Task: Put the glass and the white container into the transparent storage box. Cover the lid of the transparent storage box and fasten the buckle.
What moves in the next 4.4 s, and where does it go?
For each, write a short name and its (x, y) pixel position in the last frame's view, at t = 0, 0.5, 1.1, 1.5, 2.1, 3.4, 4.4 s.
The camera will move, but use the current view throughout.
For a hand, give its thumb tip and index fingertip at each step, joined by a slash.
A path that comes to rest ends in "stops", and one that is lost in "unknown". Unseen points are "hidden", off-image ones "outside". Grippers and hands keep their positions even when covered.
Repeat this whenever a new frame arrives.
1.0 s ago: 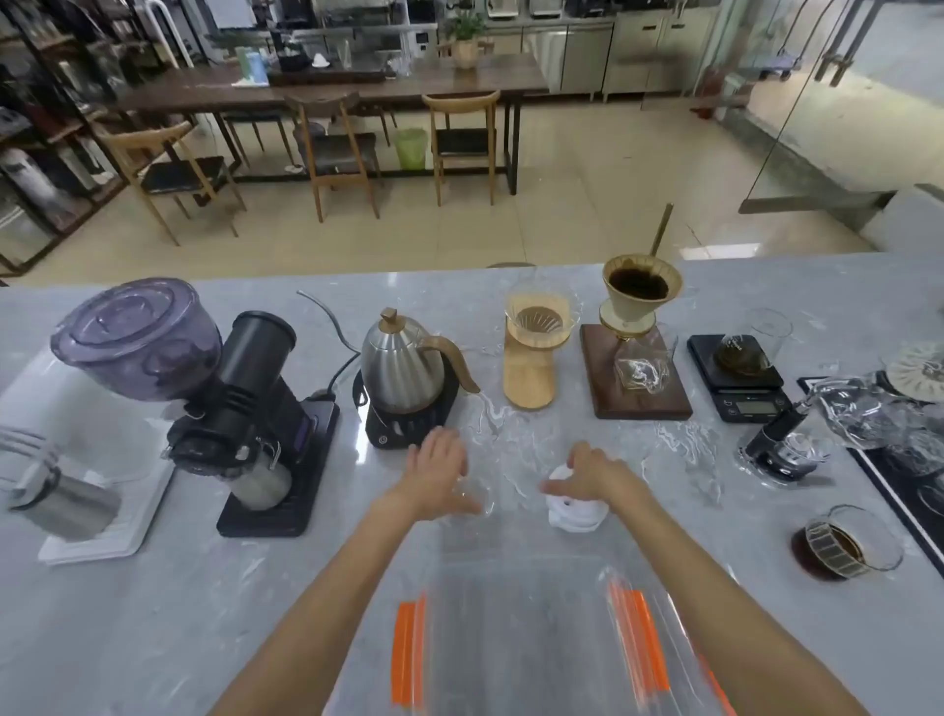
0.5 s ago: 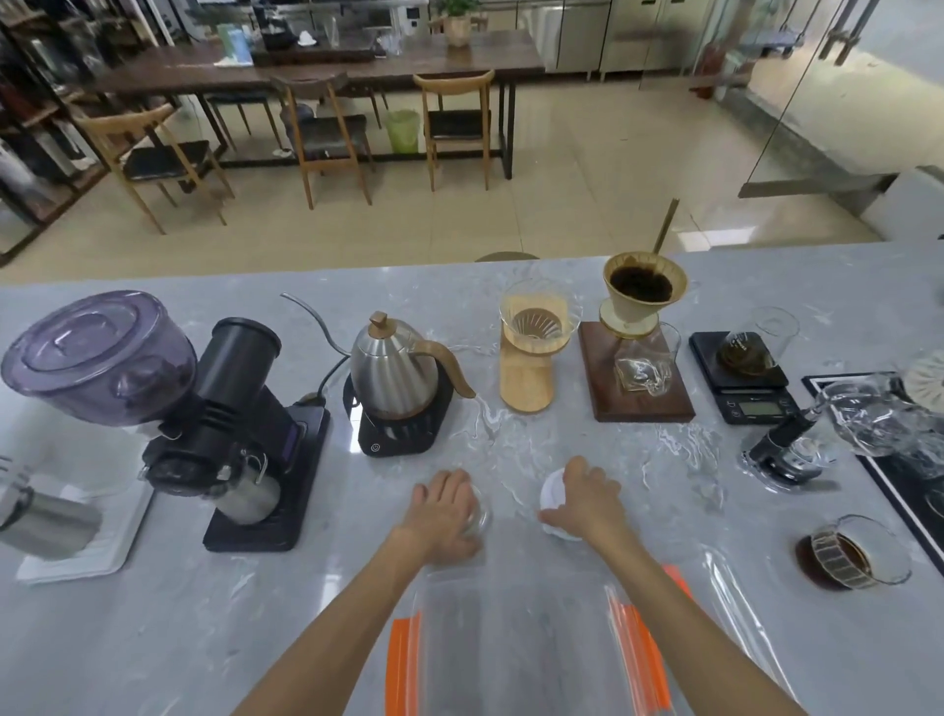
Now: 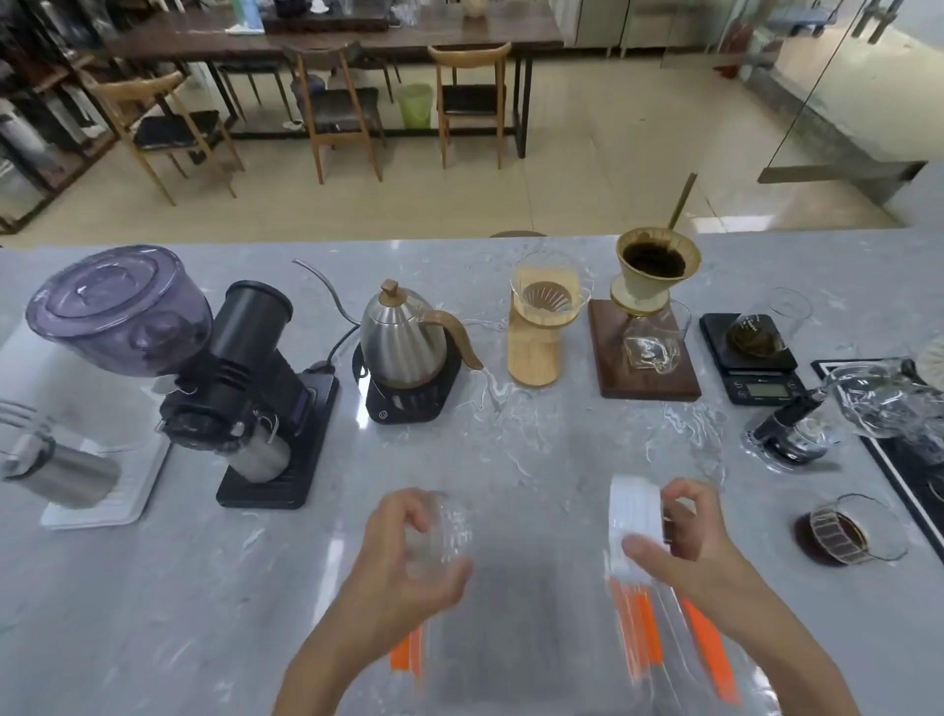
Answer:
small clear glass: (440, 533) hidden hidden hidden hidden (553, 636) (553, 636)
round white container: (636, 528) (551, 627) (542, 634) (543, 638) (544, 641) (640, 660) (640, 660)
transparent storage box with orange buckles: (522, 620) (522, 620) (522, 620) (522, 620) (522, 620) (536, 609) (534, 527)
transparent lid with orange handle: (711, 647) (711, 647) (711, 647) (711, 647) (711, 647) (648, 583) (535, 505)
left hand: (462, 570)/(426, 531) (504, 630)/(491, 579) (487, 630)/(488, 578) (495, 630)/(494, 582) (506, 623)/(487, 570) (435, 520)/(448, 492) (467, 475)/(429, 457)
right hand: (624, 549)/(655, 498) (542, 644)/(552, 574) (531, 626)/(544, 570) (530, 626)/(546, 568) (536, 627)/(548, 571) (758, 614)/(787, 575) (616, 497)/(647, 471)

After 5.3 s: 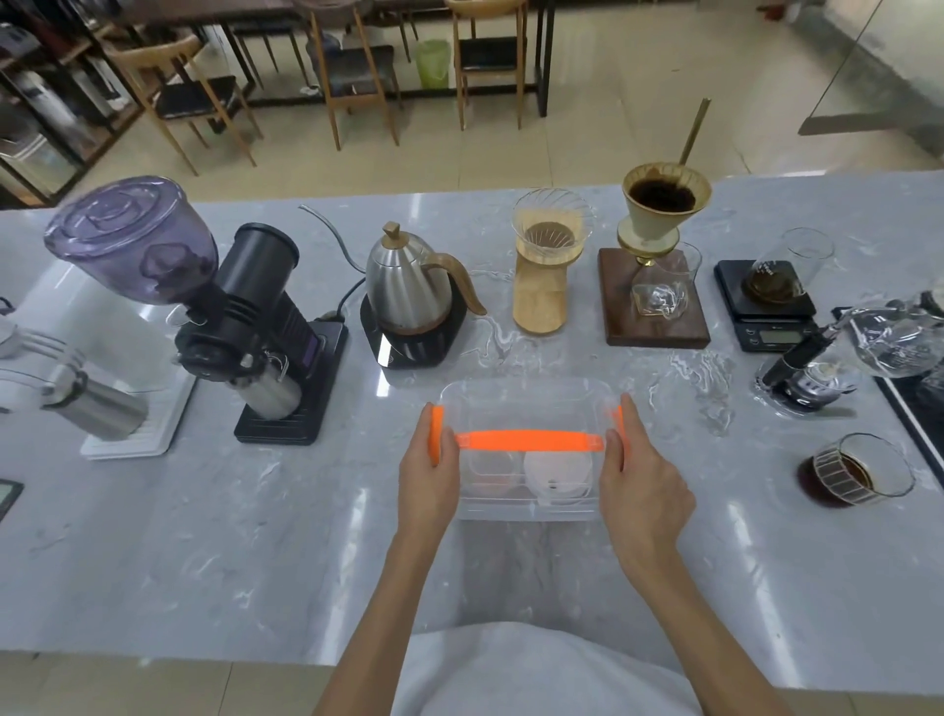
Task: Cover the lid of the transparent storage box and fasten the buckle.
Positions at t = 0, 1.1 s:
transparent storage box with orange buckles: (527, 459) (522, 395)
transparent lid with orange handle: (528, 441) (523, 377)
left hand: (444, 425)/(431, 399) (477, 431)/(429, 368)
right hand: (617, 433)/(632, 394) (589, 424)/(619, 374)

